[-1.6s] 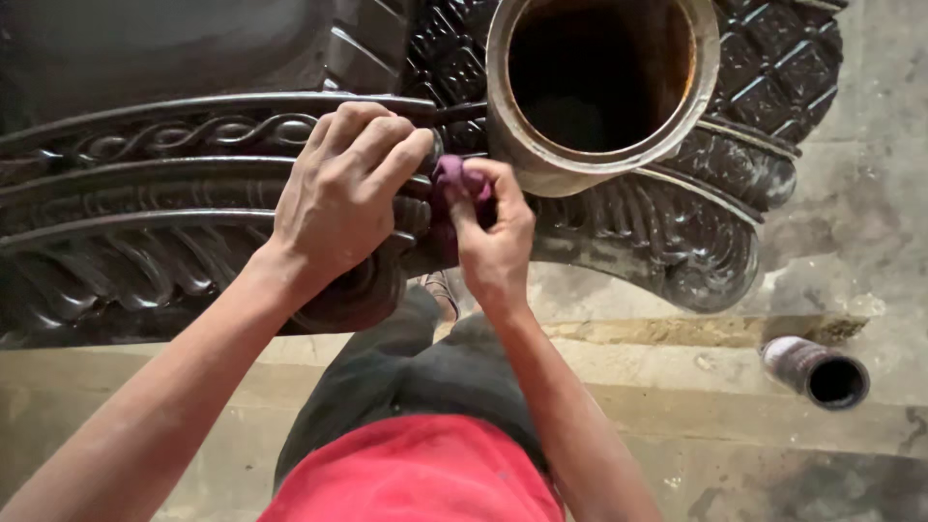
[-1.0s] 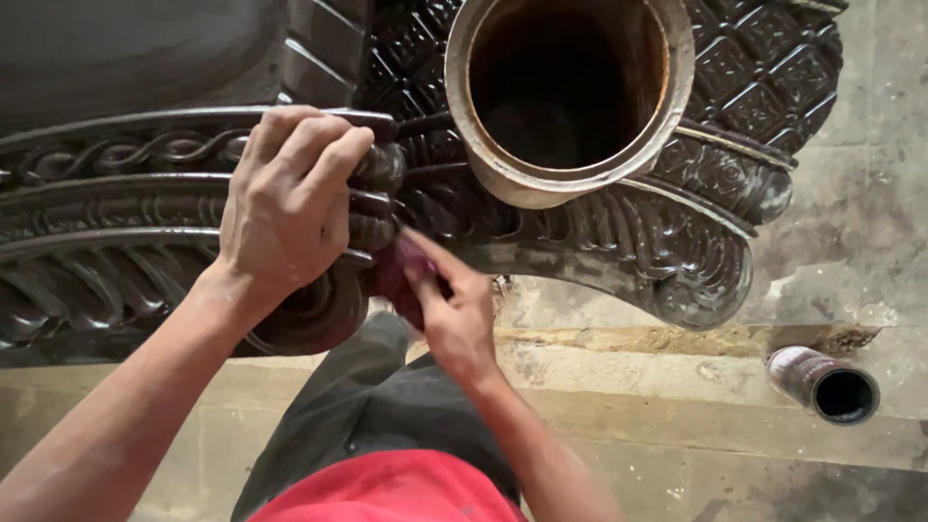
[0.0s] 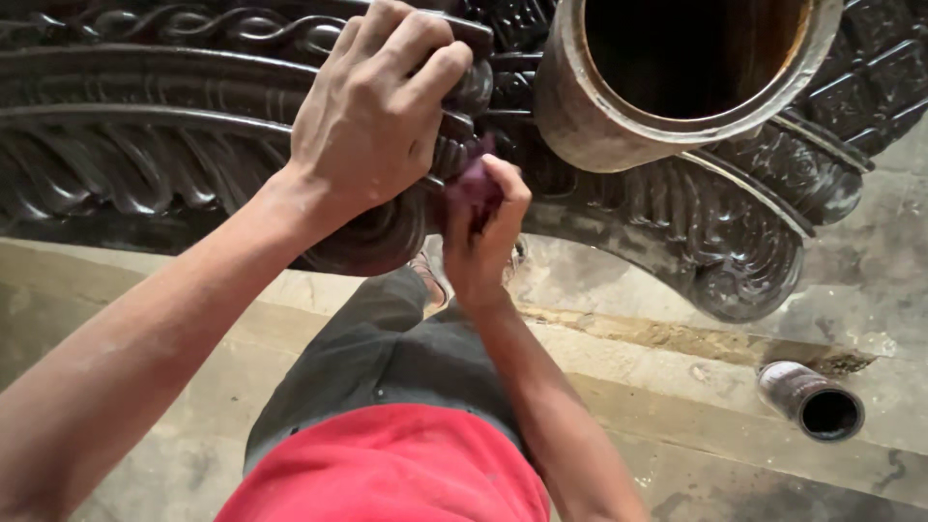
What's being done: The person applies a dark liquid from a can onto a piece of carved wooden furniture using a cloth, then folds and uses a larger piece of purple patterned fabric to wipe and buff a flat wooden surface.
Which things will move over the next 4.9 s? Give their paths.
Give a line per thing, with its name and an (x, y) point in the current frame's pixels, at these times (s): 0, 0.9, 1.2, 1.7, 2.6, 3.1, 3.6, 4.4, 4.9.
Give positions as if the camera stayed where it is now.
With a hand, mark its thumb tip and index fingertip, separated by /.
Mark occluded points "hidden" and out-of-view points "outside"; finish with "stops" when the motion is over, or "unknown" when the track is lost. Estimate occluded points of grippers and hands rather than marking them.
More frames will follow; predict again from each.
purple cloth: (473, 191) (471, 204) (462, 223) (290, 276) (60, 327) (151, 247) (367, 145) (414, 24) (267, 9)
left hand: (428, 97)/(448, 66) (418, 87)/(434, 62) (309, 117)/(316, 90) (21, 185)/outside outside/(19, 235) outside/(10, 142) outside outside outside
right hand: (456, 189)/(490, 157) (450, 200)/(504, 170) (470, 211)/(488, 176) (275, 279)/(315, 257) (65, 385)/(172, 287) (213, 293)/(264, 230) (362, 179)/(355, 108) (429, 40)/outside (296, 25)/outside

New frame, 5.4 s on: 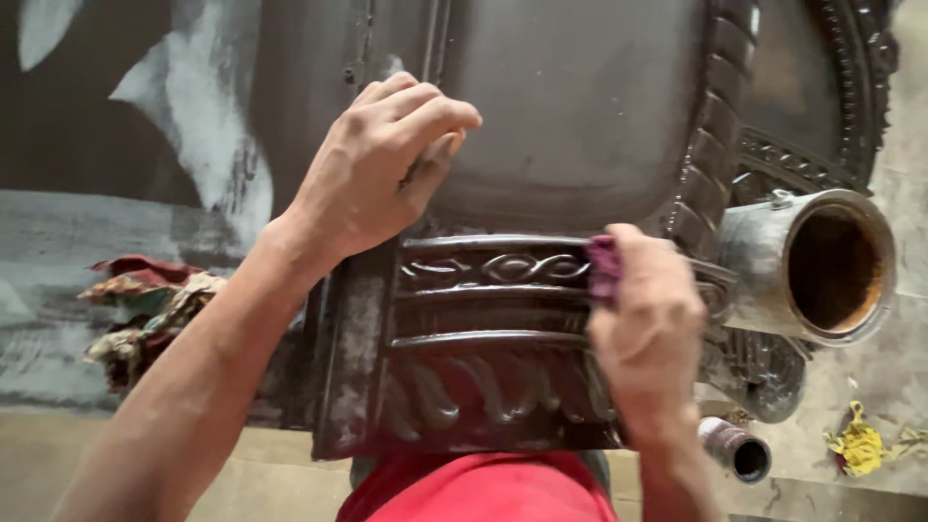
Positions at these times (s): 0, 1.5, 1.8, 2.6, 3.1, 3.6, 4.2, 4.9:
purple cloth: (605, 270) (556, 280) (516, 259) (743, 269) (764, 280) (727, 290) (617, 327) (418, 315)
left hand: (453, 143)/(466, 127) (438, 137)/(473, 116) (437, 140)/(473, 109) (472, 226)/(493, 213) (499, 295)/(537, 265) (516, 279)/(521, 252) (456, 369)/(459, 348) (432, 369)/(415, 344)
right hand: (616, 280)/(615, 231) (558, 295)/(561, 237) (516, 262)/(523, 217) (736, 274)/(754, 229) (747, 293)/(815, 266) (724, 292)/(767, 246) (608, 329)/(615, 311) (438, 317)/(416, 308)

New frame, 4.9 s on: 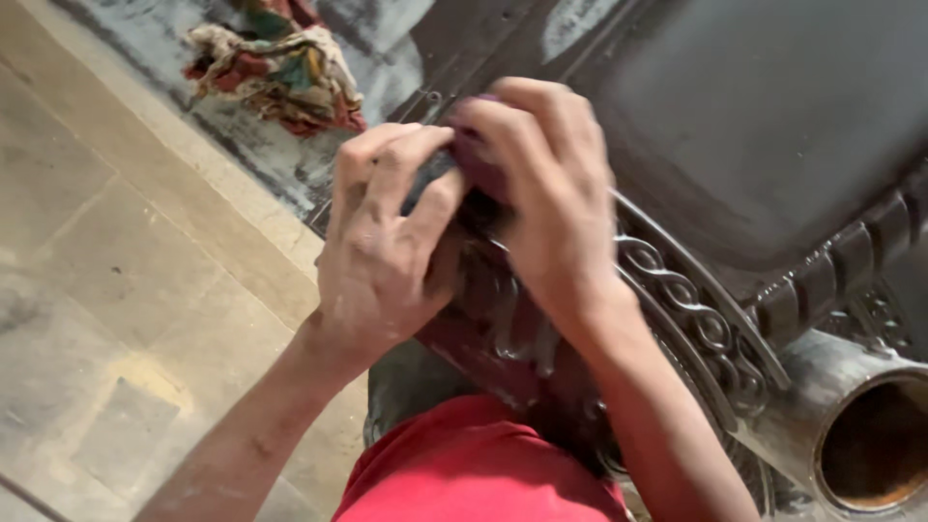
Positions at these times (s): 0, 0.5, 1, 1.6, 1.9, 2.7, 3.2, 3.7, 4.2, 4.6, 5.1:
purple cloth: (480, 148) (697, 319) (695, 304) (684, 287) (760, 397) (629, 317) (611, 353) (521, 323) (409, 370) (355, 303) (377, 288)
left hand: (452, 219)/(459, 172) (510, 227)/(539, 200) (608, 240)/(640, 221) (632, 257)/(662, 227) (636, 317)/(651, 298) (502, 146)/(527, 112) (475, 100)/(502, 57) (486, 153)/(518, 130) (382, 165)/(396, 146) (269, 264)/(264, 243) (268, 252)/(263, 229)
right hand: (493, 170)/(486, 132) (688, 320)/(688, 286) (688, 308)/(713, 265) (681, 303)/(708, 245) (741, 393)/(793, 352) (606, 328)/(611, 293) (602, 379)/(608, 353) (518, 352)/(522, 328) (402, 373)/(400, 327) (347, 340)/(347, 283) (398, 319)/(398, 275)

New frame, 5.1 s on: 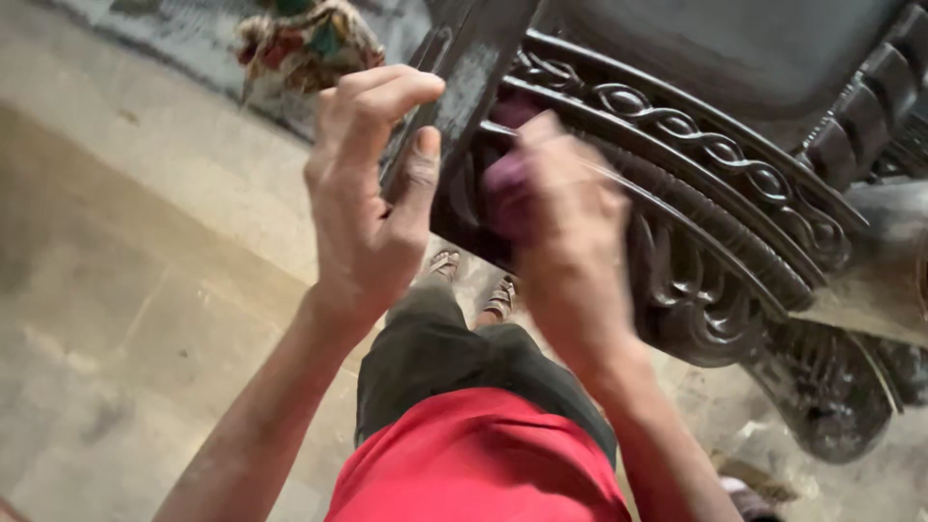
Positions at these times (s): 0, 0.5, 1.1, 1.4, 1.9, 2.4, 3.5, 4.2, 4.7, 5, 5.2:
purple cloth: (512, 174) (584, 223) (594, 325) (644, 308) (732, 320) (736, 325) (735, 308) (743, 300) (733, 285) (727, 280) (719, 287)
left hand: (425, 132)/(426, 96) (434, 130)/(442, 91) (414, 199)/(458, 187) (451, 195)/(465, 182) (447, 209)/(460, 184) (446, 207)/(468, 186) (458, 188)/(454, 161) (472, 202)/(476, 185) (472, 209)/(475, 189) (474, 218)/(477, 198) (480, 224)/(481, 203)
right hand: (533, 210)/(535, 143) (553, 265)/(603, 194) (593, 338)/(667, 301) (626, 338)/(706, 310) (734, 354)/(803, 355) (733, 356)/(803, 357) (726, 338)/(797, 346) (741, 330)/(792, 326) (727, 313)/(799, 299) (721, 311)/(800, 300) (709, 313)/(786, 301)

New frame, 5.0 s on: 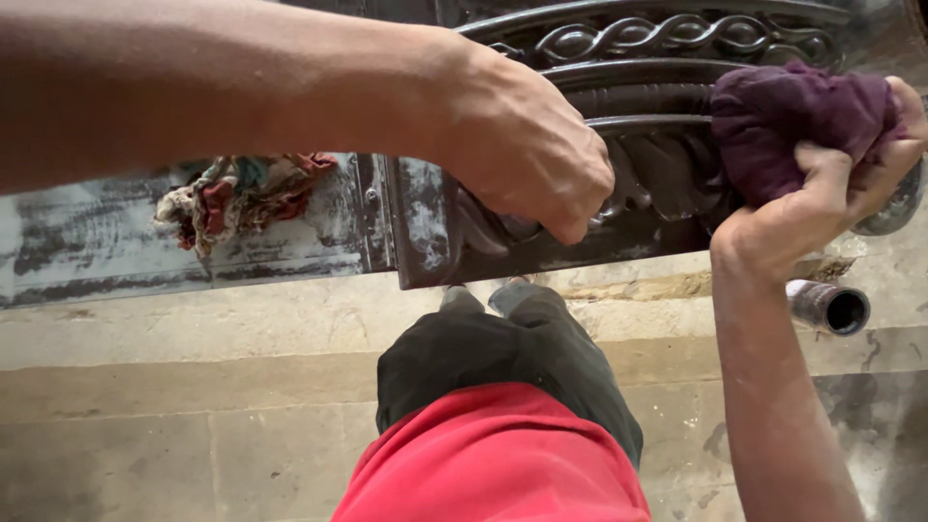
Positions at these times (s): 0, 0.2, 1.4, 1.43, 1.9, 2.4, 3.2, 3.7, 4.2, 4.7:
purple cloth: (795, 128) (793, 138) (779, 159) (779, 158) (780, 160) (759, 159) (775, 152) (763, 147) (689, 238) (685, 225)
left hand: (542, 230)/(534, 212) (555, 233)/(545, 215) (507, 278)/(518, 235) (510, 279)/(522, 235) (509, 274)/(509, 244) (589, 278)/(589, 191) (577, 258)/(574, 237) (596, 268)/(605, 189) (596, 356)/(635, 322) (617, 330)/(653, 288)
right hand: (808, 157)/(880, 101) (801, 166)/(869, 111) (787, 188)/(843, 137) (786, 188)/(843, 136) (785, 190)/(855, 130) (770, 184)/(824, 126) (787, 176)/(846, 112) (774, 172)/(845, 100) (723, 271)/(697, 216) (687, 254)/(675, 198)

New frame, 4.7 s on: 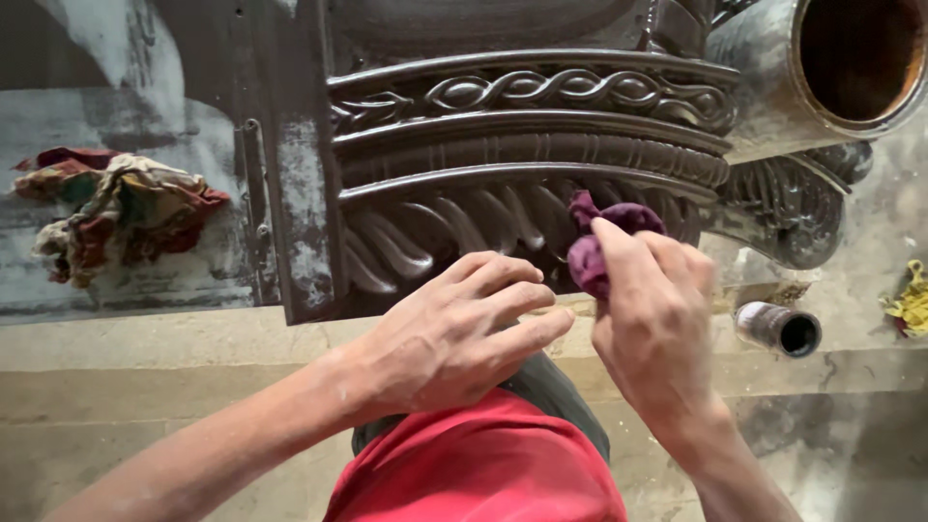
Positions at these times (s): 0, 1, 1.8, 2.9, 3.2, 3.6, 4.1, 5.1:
purple cloth: (606, 246) (668, 205) (671, 233) (658, 294) (551, 357) (599, 366) (735, 296) (757, 259)
left hand: (530, 355)/(567, 316) (550, 344)/(594, 311) (551, 361)/(611, 326) (605, 360)/(619, 273) (556, 364)/(537, 343) (588, 361)/(586, 341) (624, 276)/(631, 204) (647, 219)/(669, 199)
right hand: (607, 274)/(599, 219) (682, 218)/(690, 163) (685, 281)/(676, 208) (657, 352)/(721, 297) (580, 370)/(606, 291) (579, 372)/(574, 313) (756, 287)/(763, 261) (775, 252)/(781, 229)

